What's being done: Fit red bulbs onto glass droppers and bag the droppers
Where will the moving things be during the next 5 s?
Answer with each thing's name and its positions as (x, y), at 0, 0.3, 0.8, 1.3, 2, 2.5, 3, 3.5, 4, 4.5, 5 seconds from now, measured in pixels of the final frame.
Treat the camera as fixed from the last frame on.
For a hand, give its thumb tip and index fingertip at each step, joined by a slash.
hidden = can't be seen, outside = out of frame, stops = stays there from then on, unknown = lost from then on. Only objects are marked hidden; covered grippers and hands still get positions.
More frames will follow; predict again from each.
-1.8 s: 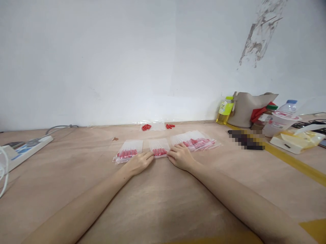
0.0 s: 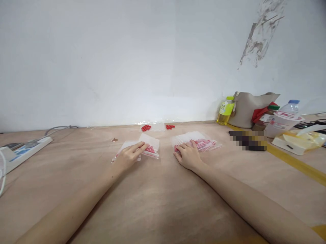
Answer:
clear zip bag of red-bulb droppers: (149, 146) (136, 151) (131, 150) (131, 150) (131, 150) (131, 150) (131, 150) (131, 150) (131, 150) (123, 151) (125, 151)
clear zip bag of red-bulb droppers: hidden (177, 144) (161, 148) (163, 148) (164, 148) (165, 148) (164, 149) (164, 150) (157, 148) (148, 151) (148, 150)
clear zip bag of red-bulb droppers: hidden hidden hidden hidden hidden hidden hidden (189, 141) (189, 141) (173, 147) (172, 148)
left hand: (140, 152)/(148, 147) (126, 157)/(133, 152) (161, 163)/(164, 156) (160, 161)/(162, 154) (157, 156)/(158, 157) (157, 156)/(160, 157) (154, 156)/(158, 158) (156, 158)/(157, 160) (166, 165)/(167, 152) (160, 165)/(161, 153) (166, 158)/(169, 156)
right hand: (175, 152)/(176, 149) (171, 155)/(170, 152) (175, 162)/(168, 150) (175, 154)/(171, 154) (177, 151)/(175, 153) (162, 157)/(161, 157) (168, 155)/(169, 157) (176, 154)/(179, 155) (186, 146)/(186, 142) (175, 161)/(172, 149) (186, 155)/(180, 153)

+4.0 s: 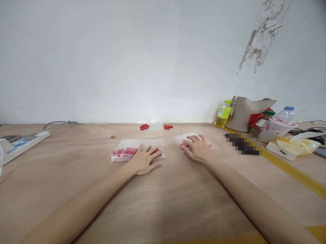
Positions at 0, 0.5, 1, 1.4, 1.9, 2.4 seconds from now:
clear zip bag of red-bulb droppers: (127, 148) (120, 149) stops
clear zip bag of red-bulb droppers: (153, 148) (145, 149) stops
clear zip bag of red-bulb droppers: (185, 142) (170, 148) (168, 148) stops
left hand: (161, 164)/(164, 152) (156, 164)/(157, 152) (162, 158)/(165, 156) (162, 156)/(163, 156) (162, 155)/(160, 158) (160, 155)/(159, 158)
right hand: (183, 147)/(183, 143) (170, 161)/(168, 149) (182, 156)/(177, 153) (179, 153)/(178, 154) (171, 156)/(170, 156) (164, 153)/(167, 155)

